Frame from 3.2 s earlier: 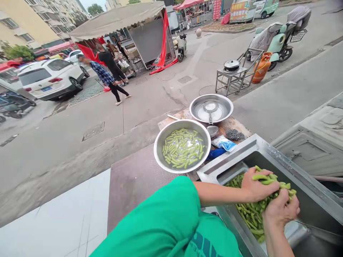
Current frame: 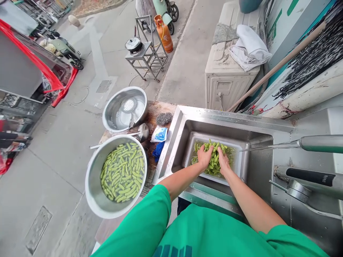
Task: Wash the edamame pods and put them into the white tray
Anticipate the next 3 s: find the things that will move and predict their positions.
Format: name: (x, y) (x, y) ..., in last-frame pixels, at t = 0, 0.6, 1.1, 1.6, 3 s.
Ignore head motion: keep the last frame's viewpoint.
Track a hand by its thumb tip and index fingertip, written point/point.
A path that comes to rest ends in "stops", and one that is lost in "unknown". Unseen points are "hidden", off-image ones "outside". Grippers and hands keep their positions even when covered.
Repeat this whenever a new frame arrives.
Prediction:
handful of green edamame pods: (214, 156) (215, 154) (118, 162) hidden hidden
handful of green edamame pods: hidden hidden hidden (194, 168) (209, 161)
left hand: (212, 146)/(204, 145) (208, 146)/(200, 142) (100, 158)/(106, 154) (132, 154)/(139, 147) (211, 150)/(210, 151)
right hand: (219, 148)/(222, 149) (222, 149)/(224, 145) (114, 150)/(130, 146) (189, 145)/(187, 146) (214, 150)/(213, 151)

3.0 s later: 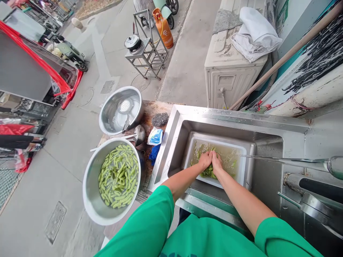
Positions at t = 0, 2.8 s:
left hand: (211, 152)/(211, 153) (148, 194)/(151, 188)

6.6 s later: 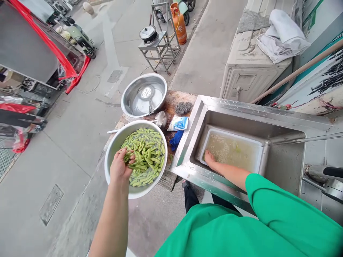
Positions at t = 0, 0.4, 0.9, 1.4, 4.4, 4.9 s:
left hand: (128, 149)/(126, 149) (147, 154)/(141, 145) (146, 154)/(135, 146) (212, 158)/(215, 156) unknown
right hand: (207, 149)/(203, 152) (201, 155)/(203, 159) (202, 150)/(205, 157) (228, 145)/(227, 142) (244, 174)/(242, 176) (244, 178)/(244, 180)

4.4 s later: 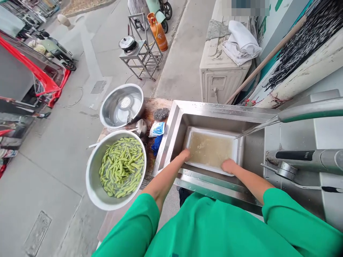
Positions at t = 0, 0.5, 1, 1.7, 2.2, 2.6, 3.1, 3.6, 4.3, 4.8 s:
white plastic tray: (211, 151) (213, 151) (203, 143) (200, 119) (189, 83) (204, 137) (215, 150) (220, 144) stops
few green edamame pods: hidden hidden hidden hidden hidden (228, 153) (230, 134) (188, 139) hidden hidden
right hand: (225, 168)/(224, 171) (225, 172)/(226, 173) (224, 166)/(226, 166) (193, 161)/(191, 156) (182, 159)/(183, 160) (222, 146)/(224, 151) (227, 130)/(230, 131) (183, 135)/(186, 141) (153, 167)/(153, 164) unknown

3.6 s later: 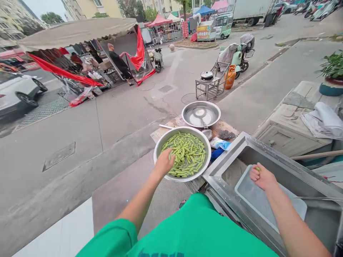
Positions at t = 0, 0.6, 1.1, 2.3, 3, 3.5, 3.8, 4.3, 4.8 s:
left hand: (175, 156)/(175, 150) (174, 158)/(173, 150) (167, 161)/(168, 156) (180, 142)/(182, 142) (183, 157)/(185, 150) (182, 154)/(183, 150) unknown
right hand: (254, 165)/(255, 170) (209, 171)/(208, 169) unknown

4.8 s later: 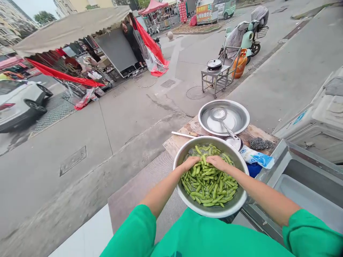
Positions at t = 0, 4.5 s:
left hand: (202, 158)/(204, 162) (197, 150)/(199, 153)

